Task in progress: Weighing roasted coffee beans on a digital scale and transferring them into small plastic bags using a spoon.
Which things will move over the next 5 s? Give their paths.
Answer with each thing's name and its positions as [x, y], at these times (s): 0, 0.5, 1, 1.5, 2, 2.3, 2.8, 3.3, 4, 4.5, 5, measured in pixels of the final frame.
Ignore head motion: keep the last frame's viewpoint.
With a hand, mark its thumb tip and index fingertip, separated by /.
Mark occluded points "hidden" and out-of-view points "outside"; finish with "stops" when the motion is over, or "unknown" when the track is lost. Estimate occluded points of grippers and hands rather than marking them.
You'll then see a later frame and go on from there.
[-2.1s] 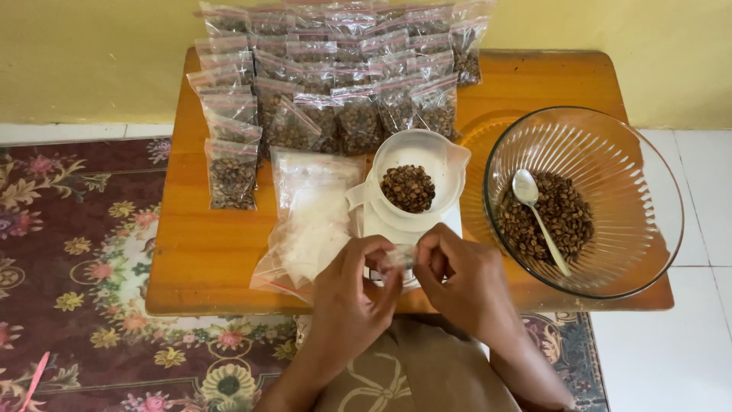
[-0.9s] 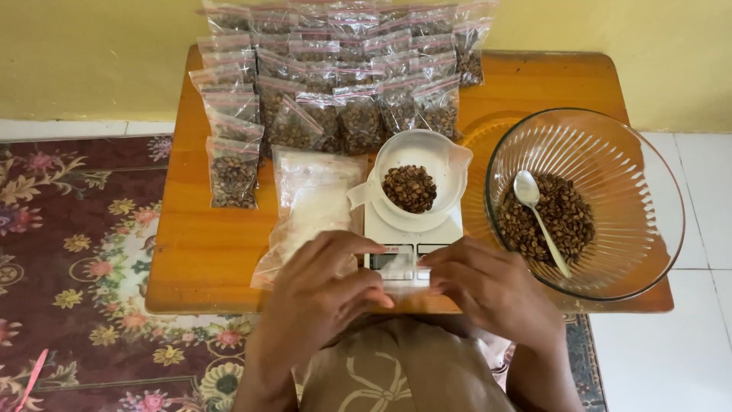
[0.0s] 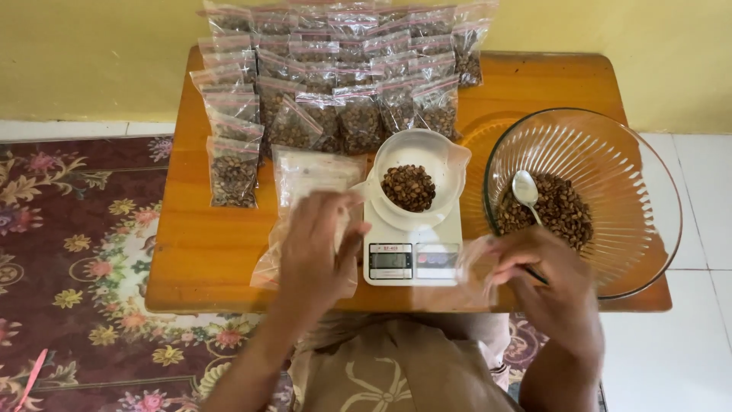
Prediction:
small clear zip bag: [471, 272] [489, 203] [439, 183] [424, 180] [418, 177] [417, 176] [420, 173] [419, 172] [420, 175] [419, 179] [418, 182]
plastic measuring cup: [416, 176] [408, 171] [394, 126] [395, 118] [395, 128] [402, 127] [397, 98] [393, 81] [392, 74] [398, 72] [403, 73]
left hand: [366, 223]/[358, 200] [359, 162]/[369, 150] [360, 88]/[355, 113] [413, 60]/[375, 68] [410, 45]/[428, 54] [431, 36]/[449, 51] [433, 23]/[446, 56] [461, 33]/[462, 61] [470, 38]/[475, 73] [484, 45]/[485, 75] [492, 46]/[486, 82]
right hand: [499, 264]/[497, 265] [528, 195]/[526, 188] [478, 172]/[480, 161] [456, 165]/[458, 165] [445, 164]/[446, 156] [445, 163]/[447, 154] [436, 161]/[448, 156] [447, 163]/[447, 154] [438, 159]/[446, 157] [440, 157]/[449, 158] [450, 161]/[450, 151]

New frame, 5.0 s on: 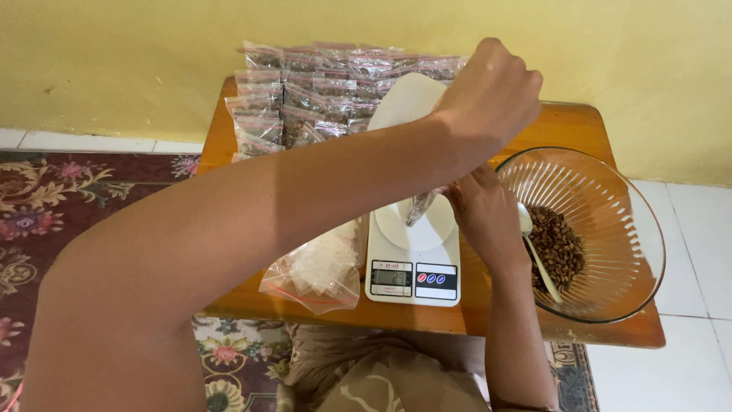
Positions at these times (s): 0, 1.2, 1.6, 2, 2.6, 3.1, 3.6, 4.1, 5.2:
small clear zip bag: [421, 205] [415, 218] [419, 209] [436, 187] [463, 168] [432, 158] [426, 172] [420, 174] [429, 172]
plastic measuring cup: [412, 110] [428, 111] [411, 116] [392, 135] [411, 195] [410, 209] stops
left hand: [488, 92]/[483, 121] [501, 97]/[500, 144] [484, 122]/[468, 129] [368, 91]/[352, 108] [387, 183]/[382, 168] [429, 175]/[431, 155] [421, 176]/[424, 162] [409, 152]/[415, 149] [407, 146]/[409, 142]
right hand: [450, 188]/[450, 179] [460, 184]/[466, 191] [451, 186]/[458, 182] [450, 180]/[464, 175] [494, 149]/[505, 160] [441, 142]/[459, 148] [442, 158]/[446, 159] [448, 149]/[446, 155] [468, 146]/[462, 150]

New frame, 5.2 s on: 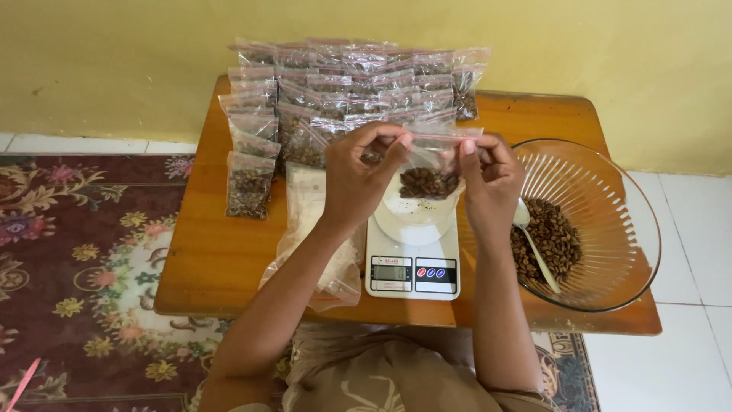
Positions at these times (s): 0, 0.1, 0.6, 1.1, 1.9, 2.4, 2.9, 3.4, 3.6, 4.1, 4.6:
small clear zip bag: [431, 166] [430, 166] [428, 172] [429, 171] [424, 176] [418, 177] [415, 173] [415, 169] [415, 169] [413, 169] [422, 174]
left hand: [410, 141]/[411, 136] [405, 140]/[409, 134] [420, 150]/[416, 141] [417, 150]/[418, 142] [433, 155]/[434, 143] [414, 154]/[415, 147] [395, 152]/[398, 148] [403, 157]/[401, 145] [408, 145]/[408, 140] [388, 150]/[404, 152] [434, 147]/[430, 145]
right hand: [470, 140]/[463, 143] [466, 139]/[459, 143] [464, 141]/[459, 144] [461, 143]/[457, 146] [441, 154]/[436, 151] [435, 154]/[434, 153] [439, 156]/[439, 153] [440, 156]/[440, 154] [439, 153]/[438, 150] [434, 160]/[435, 161] [437, 159]/[439, 155]

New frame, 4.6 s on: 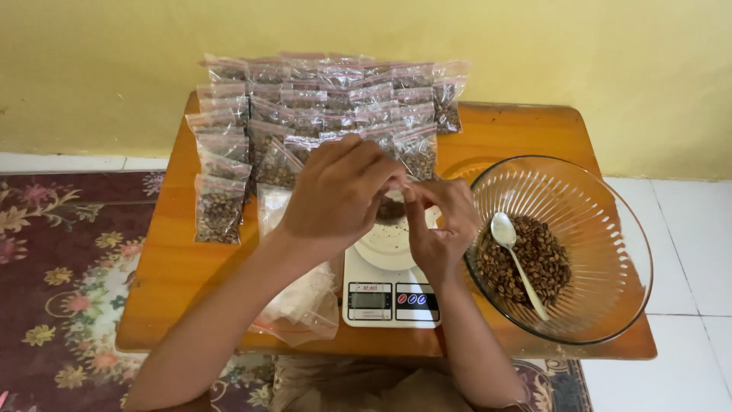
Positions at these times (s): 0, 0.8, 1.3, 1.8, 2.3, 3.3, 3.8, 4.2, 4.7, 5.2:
small clear zip bag: [392, 204] [474, 120] [458, 128] [453, 116] [446, 117] stops
metal spoon: [516, 262] [516, 262] [516, 262] [516, 262] [516, 262] [519, 250] [597, 260] [536, 270] [518, 256] [549, 244]
left hand: [401, 178]/[396, 176] [486, 102]/[484, 96] [472, 98]/[470, 103] [461, 93]/[478, 59] [400, 117]/[394, 75] [360, 214]/[352, 202] [352, 218]/[350, 204] stops
right hand: [407, 188]/[409, 183] [428, 238]/[432, 243] [414, 264]/[417, 265] [416, 250]/[420, 254] [431, 220]/[437, 212] [538, 279]/[543, 302] [636, 302]/[629, 289] [566, 294]/[561, 308] [548, 277]/[549, 301] [596, 279]/[599, 309]

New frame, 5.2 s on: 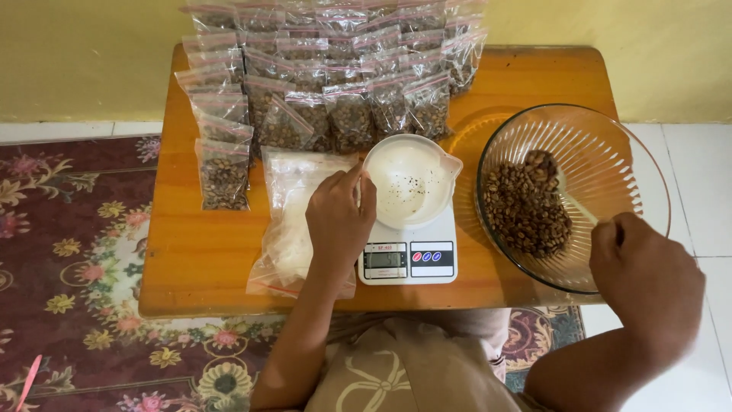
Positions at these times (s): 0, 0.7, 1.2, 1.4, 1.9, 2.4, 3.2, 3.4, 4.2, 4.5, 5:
metal spoon: [568, 197] [441, 182] [583, 190] [582, 202] [523, 206] [552, 203] [447, 186] [481, 168] [526, 208] [526, 206] [553, 205]
right hand: [618, 232]/[618, 261] [477, 208]/[487, 204] [627, 237]/[605, 226] [610, 236]/[608, 236] [556, 226]/[564, 252] [596, 234]/[598, 267] [486, 214]/[493, 216] [526, 202]/[522, 217] [557, 231]/[558, 242] [562, 232]/[571, 259] [599, 234]/[604, 270]

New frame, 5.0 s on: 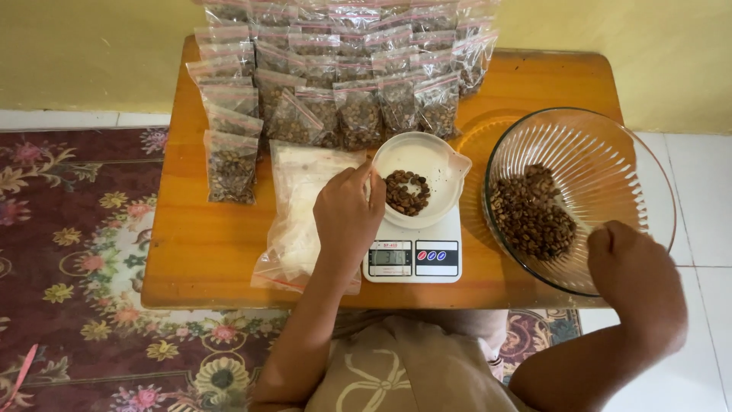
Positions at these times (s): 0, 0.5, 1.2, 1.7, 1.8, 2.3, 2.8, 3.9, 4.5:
metal spoon: [560, 206] [518, 185] [543, 165] [538, 214] [531, 218] [545, 216] [552, 185] [580, 174] [557, 202]
right hand: [607, 235]/[611, 272] [572, 220]/[577, 238] [583, 202]/[571, 210] [578, 238]/[558, 243] [570, 245]/[558, 254] [588, 241]/[572, 256] [605, 213]/[625, 248] [627, 223]/[605, 216] [594, 228]/[583, 236]

